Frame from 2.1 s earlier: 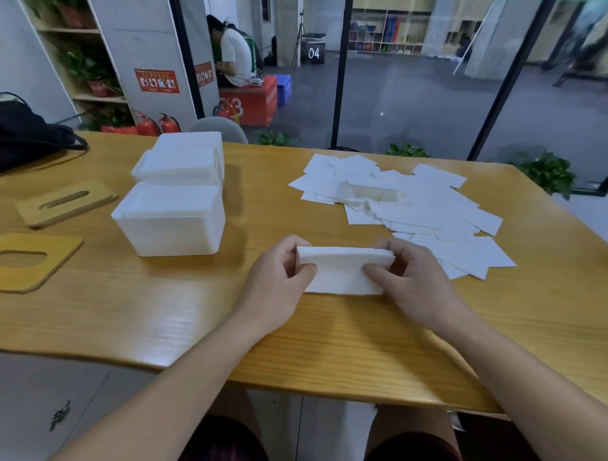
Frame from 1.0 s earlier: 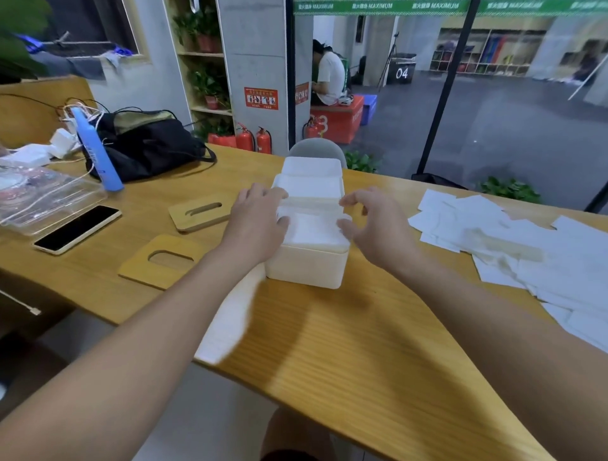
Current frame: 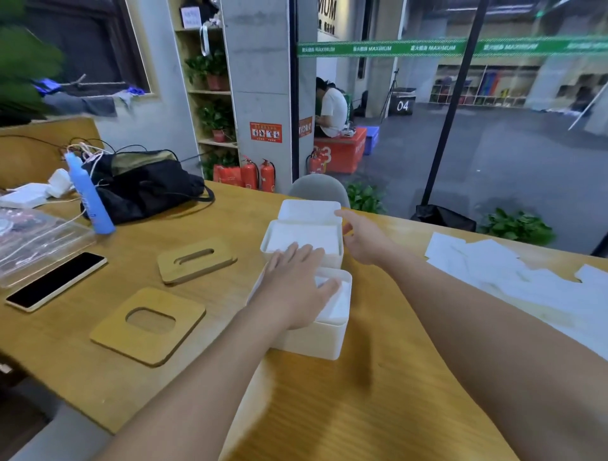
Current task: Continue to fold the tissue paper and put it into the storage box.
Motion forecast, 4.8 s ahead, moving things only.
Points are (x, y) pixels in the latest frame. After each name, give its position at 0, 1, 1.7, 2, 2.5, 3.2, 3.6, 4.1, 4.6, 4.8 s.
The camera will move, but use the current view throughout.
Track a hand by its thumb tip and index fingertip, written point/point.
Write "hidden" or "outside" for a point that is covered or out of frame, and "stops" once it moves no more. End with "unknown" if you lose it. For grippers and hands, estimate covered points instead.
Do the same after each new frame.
stack of folded white tissues: (330, 297) (336, 291) (361, 256) stops
white plastic storage box: (309, 321) (310, 314) (330, 261) (344, 258) (328, 255) stops
white plastic storage box: (311, 212) (405, 241) (388, 325) (368, 324) (379, 324) stops
left hand: (336, 275)/(322, 246) (333, 267)/(322, 245) (331, 234)/(337, 239) (337, 227)/(342, 240) (475, 282)/(466, 270) (573, 394)/(566, 368) (570, 390)/(566, 361) (572, 399)/(567, 388) (574, 404)/(575, 394) (559, 350)/(562, 342)
right hand: (349, 234)/(337, 212) (448, 253)/(443, 264) (441, 344)/(438, 347) (423, 351)/(412, 328) (523, 402)/(514, 369) outside (594, 369)/(594, 367) (600, 382)/outside (587, 370)/(587, 378) (600, 378)/(600, 382)

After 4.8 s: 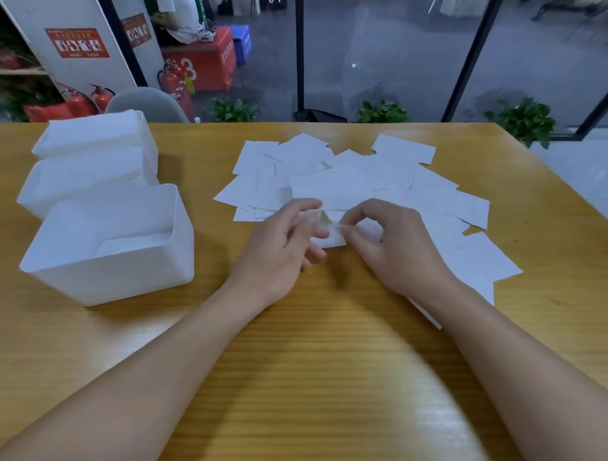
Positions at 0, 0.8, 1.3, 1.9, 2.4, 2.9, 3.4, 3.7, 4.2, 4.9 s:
white tissue sheet: (347, 226) (321, 281) (319, 299) (319, 299) (319, 299) (319, 299) hidden hidden hidden hidden
white tissue sheet: hidden hidden hidden (316, 242) (318, 234) (322, 253) (318, 295) (317, 298) stops
left hand: (311, 214)/(321, 205) (302, 252)/(308, 253) (308, 267)/(304, 264) (296, 248)/(292, 201) (302, 236)/(300, 213) (291, 225)/(299, 224) (294, 261)/(291, 268) (298, 268)/(287, 269) (286, 252)/(295, 237) (295, 246)/(305, 240)
right hand: (347, 228)/(346, 232) (336, 247)/(334, 242) (323, 244)/(321, 226) (332, 251)/(322, 248) (351, 222)/(348, 225) (349, 220)/(344, 226) (345, 266)/(351, 267) (338, 269)/(347, 259) (329, 245)/(330, 253) (338, 233)/(333, 241)

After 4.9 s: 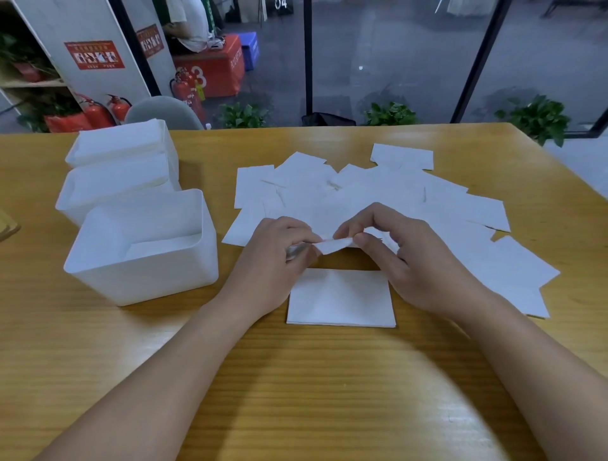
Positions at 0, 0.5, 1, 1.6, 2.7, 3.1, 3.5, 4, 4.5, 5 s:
white tissue sheet: (334, 245) (333, 239) (343, 263) (342, 298) (340, 307) (340, 307) hidden hidden hidden hidden
white tissue sheet: hidden hidden hidden hidden (319, 260) (339, 268) (341, 294) (340, 301) (335, 307) (335, 307)
white tissue sheet: hidden hidden hidden hidden hidden hidden (340, 212) (340, 212) (333, 236) (334, 248)
left hand: (315, 247)/(324, 241) (306, 223)/(312, 223) (316, 237)/(315, 244) (313, 269)/(305, 269) (308, 233)/(312, 221) (312, 243)/(316, 239) (318, 264)/(316, 259) (318, 271)/(314, 262) (321, 267)/(321, 242) (311, 252)/(308, 254)
right hand: (359, 234)/(355, 242) (367, 231)/(358, 226) (380, 236)/(378, 236) (371, 276)/(376, 270) (373, 225)/(369, 233) (377, 226)/(378, 236) (370, 264)/(370, 255) (356, 260)/(345, 245) (336, 271)/(325, 258) (363, 242)/(358, 243)

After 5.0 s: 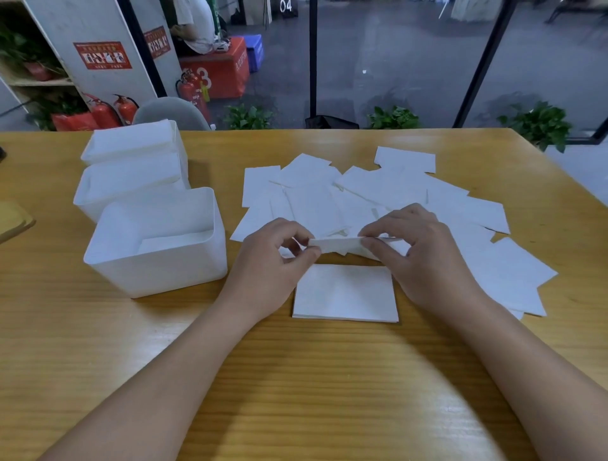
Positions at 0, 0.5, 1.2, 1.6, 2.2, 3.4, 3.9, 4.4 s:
white tissue sheet: (340, 245) (349, 255) (345, 294) stops
left hand: (317, 249)/(315, 251) (313, 237)/(319, 232) (322, 261)/(316, 256) (317, 257)/(320, 263) (310, 245)/(315, 239) (309, 232)/(314, 220) (312, 239)/(313, 217) (304, 226)/(314, 230)
right hand: (368, 241)/(363, 241) (376, 229)/(372, 230) (366, 263)/(375, 257) (339, 254)/(339, 244) (358, 248)/(353, 243) (376, 230)/(375, 234) (361, 244)/(359, 233) (378, 234)/(370, 238)

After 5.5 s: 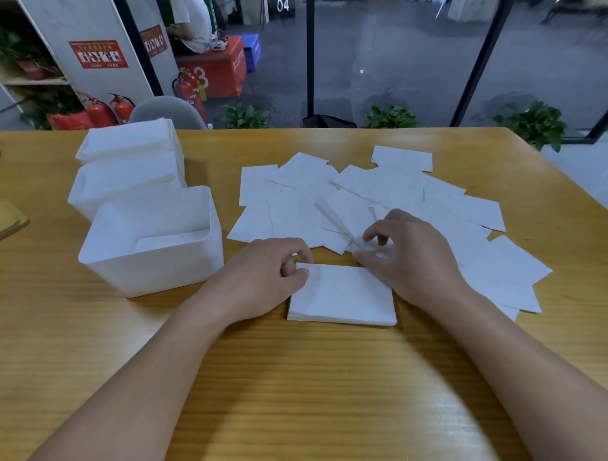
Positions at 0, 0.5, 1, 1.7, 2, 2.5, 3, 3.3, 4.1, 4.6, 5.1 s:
white tissue sheet: (356, 228) (345, 242) (337, 246) (341, 250) (345, 278) (343, 290) (344, 295) stops
white tissue sheet: hidden hidden hidden hidden hidden hidden hidden hidden (336, 236) (338, 248) (343, 249)
left hand: (308, 268)/(313, 267) (309, 247)/(308, 203) (306, 241)/(306, 243) (303, 226)/(306, 225) (310, 242)/(318, 235) (309, 248)/(319, 244) (307, 263)/(313, 261) (301, 246)/(298, 236) (316, 260)/(334, 233) (317, 241)/(323, 241) (306, 227)/(308, 237)
right hand: (357, 252)/(366, 246) (362, 256)/(360, 260) (358, 262)/(358, 244) (370, 227)/(364, 219) (369, 254)/(366, 249) (370, 269)/(367, 264) (369, 275)/(365, 270) (362, 276)/(364, 267) (357, 240)/(360, 242) (347, 254)/(350, 239) (371, 226)/(369, 213)

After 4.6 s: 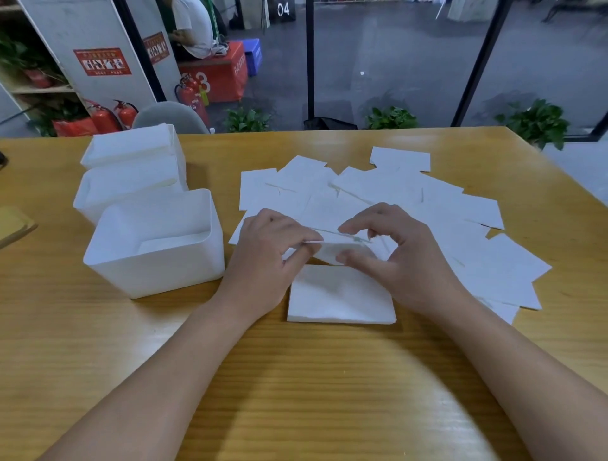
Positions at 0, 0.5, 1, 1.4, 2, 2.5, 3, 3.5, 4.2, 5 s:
white tissue sheet: (334, 247) (339, 248) (342, 292) (341, 293) (341, 293) (341, 293) hidden hidden hidden hidden
white tissue sheet: hidden hidden hidden hidden (329, 242) (331, 238) (345, 288) (340, 293) stops
white tissue sheet: hidden hidden hidden hidden hidden hidden hidden (356, 248) (350, 243) (334, 244)
left hand: (314, 241)/(321, 241) (303, 227)/(305, 237) (314, 262)/(319, 253) (312, 258)/(312, 256) (302, 249)/(307, 236) (294, 227)/(298, 231) (313, 259)/(317, 257) (313, 254)/(310, 257) (310, 256)/(310, 259) (299, 238)/(305, 235)
right hand: (344, 254)/(347, 238) (367, 225)/(365, 213) (366, 271)/(364, 261) (347, 266)/(342, 258) (355, 255)/(360, 252) (373, 228)/(368, 228) (384, 272)/(370, 259) (353, 261)/(348, 241) (349, 262)/(355, 247) (359, 246)/(354, 229)

